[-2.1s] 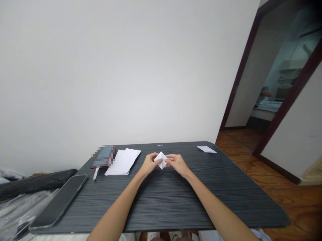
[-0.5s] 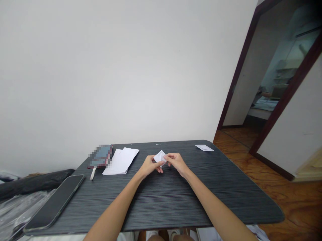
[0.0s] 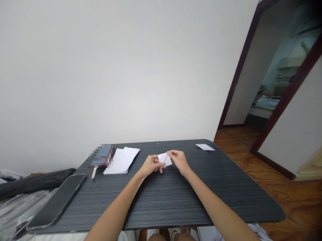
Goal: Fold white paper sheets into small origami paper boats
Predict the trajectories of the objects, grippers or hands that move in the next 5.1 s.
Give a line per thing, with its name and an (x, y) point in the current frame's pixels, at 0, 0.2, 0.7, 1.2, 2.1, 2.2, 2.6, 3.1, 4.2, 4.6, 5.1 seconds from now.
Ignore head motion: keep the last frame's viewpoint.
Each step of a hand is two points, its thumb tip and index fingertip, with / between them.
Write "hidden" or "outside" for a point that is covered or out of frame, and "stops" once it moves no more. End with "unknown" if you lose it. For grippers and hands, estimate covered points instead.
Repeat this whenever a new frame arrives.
white origami paper boat: (165, 159) (164, 160) (163, 156) (163, 156) (164, 158) (163, 157) (162, 160) (163, 162) (162, 162) (162, 162) (163, 167)
left hand: (165, 164)/(164, 162) (165, 163)/(165, 162) (163, 158)/(160, 160) (164, 159)/(161, 155) (160, 160)/(162, 157) (159, 159)/(161, 156) (160, 160)/(162, 159) (161, 164)/(165, 165) (157, 161)/(156, 163) (157, 161)/(158, 161) (160, 161)/(161, 163)
right hand: (167, 152)/(166, 155) (165, 154)/(164, 156) (165, 158)/(164, 160) (165, 160)/(162, 158) (168, 160)/(165, 152) (168, 161)/(166, 152) (167, 161)/(166, 162) (166, 165)/(164, 166) (166, 160)/(167, 161) (166, 160)/(167, 161) (165, 160)/(168, 165)

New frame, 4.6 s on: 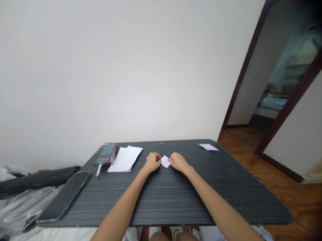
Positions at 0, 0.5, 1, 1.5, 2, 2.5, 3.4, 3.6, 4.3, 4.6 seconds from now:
left hand: (160, 160)/(161, 160) (163, 160)/(164, 162) (161, 159)/(164, 163) (160, 162)/(161, 164) (164, 163)/(161, 163) (160, 160)/(161, 162) (164, 158)/(164, 159) (165, 164)/(166, 166) (162, 161)/(163, 162) (161, 161)/(164, 163)
right hand: (169, 159)/(171, 160) (168, 159)/(171, 164) (168, 164)/(168, 163) (170, 163)/(169, 163) (168, 168)/(168, 162) (170, 165)/(168, 161) (169, 158)/(169, 160) (170, 164)/(169, 167) (168, 160)/(168, 163) (167, 160)/(168, 162)

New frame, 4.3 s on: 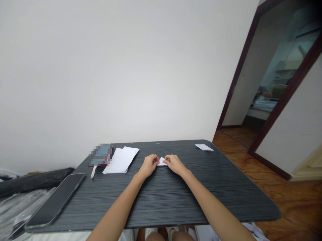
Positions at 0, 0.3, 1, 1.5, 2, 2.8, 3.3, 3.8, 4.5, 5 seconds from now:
left hand: (158, 162)/(159, 162) (157, 162)/(160, 163) (163, 164)/(161, 165) (161, 160)/(160, 162) (161, 159)/(162, 156) (158, 155)/(159, 157) (162, 160)/(161, 164) (161, 157)/(161, 170) (163, 161)/(162, 167) (161, 159)/(162, 159)
right hand: (164, 161)/(164, 163) (163, 160)/(164, 163) (170, 154)/(169, 159) (163, 159)/(163, 163) (163, 158)/(162, 161) (164, 156)/(162, 157) (162, 158)/(162, 156) (163, 156)/(162, 160) (162, 158)/(162, 160) (162, 156)/(159, 160)

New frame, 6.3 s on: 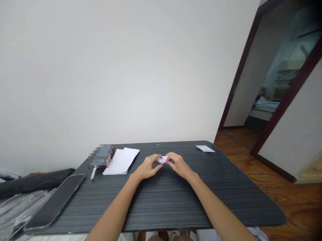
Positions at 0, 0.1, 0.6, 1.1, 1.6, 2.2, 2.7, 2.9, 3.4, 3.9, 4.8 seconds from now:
white origami paper boat: (163, 159) (163, 159) (163, 158) (163, 158) (164, 158) (162, 163) (163, 159) (163, 161) (189, 147) (190, 154) (202, 152)
white paper sheet: (125, 161) (125, 161) (125, 161) (125, 161) (125, 161) (125, 161) (125, 161) (125, 161) (125, 159) (125, 157) (159, 154)
left hand: (161, 164)/(164, 158) (161, 165)/(163, 160) (161, 163)/(163, 161) (161, 160)/(159, 152) (158, 158)/(161, 155) (162, 163)/(165, 166) (156, 157)/(159, 156) (158, 160)/(161, 160) (136, 158)/(132, 153) (136, 158)/(132, 158) (150, 150)/(152, 150)
right hand: (167, 162)/(166, 163) (167, 162)/(166, 163) (167, 161)/(165, 162) (166, 158)/(169, 159) (168, 155)/(165, 156) (164, 162)/(162, 165) (169, 158)/(165, 157) (168, 160)/(163, 158) (194, 147)/(194, 144) (193, 148)/(191, 144) (168, 157)/(164, 152)

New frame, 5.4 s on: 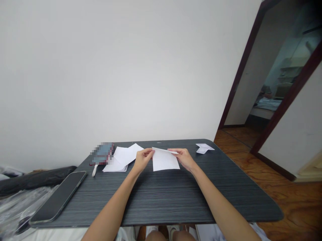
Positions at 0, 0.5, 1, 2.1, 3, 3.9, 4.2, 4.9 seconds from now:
left hand: (155, 152)/(155, 152) (158, 153)/(157, 148) (161, 158)/(162, 152) (162, 154)/(162, 154) (161, 154)/(161, 153) (159, 153)/(159, 154) stops
right hand: (172, 153)/(169, 150) (175, 152)/(169, 151) (169, 156)/(167, 151) (169, 153)/(173, 155) (168, 154)/(167, 153) (171, 151)/(168, 152) (173, 149)/(170, 150) (171, 155)/(167, 152)

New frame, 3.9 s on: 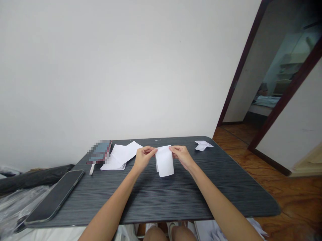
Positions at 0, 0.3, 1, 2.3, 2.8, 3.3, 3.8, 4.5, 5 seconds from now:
white paper sheet: (165, 161) (165, 162) (158, 156) (158, 158) (158, 159) (162, 163) (163, 165) (162, 158) (162, 158)
right hand: (170, 148)/(167, 149) (171, 146)/(168, 147) (170, 153)/(166, 150) (168, 154)/(163, 146) (169, 154)/(162, 148) (169, 155)/(169, 154) (170, 154)/(170, 144) (170, 149)/(169, 152) (166, 155)/(168, 161)

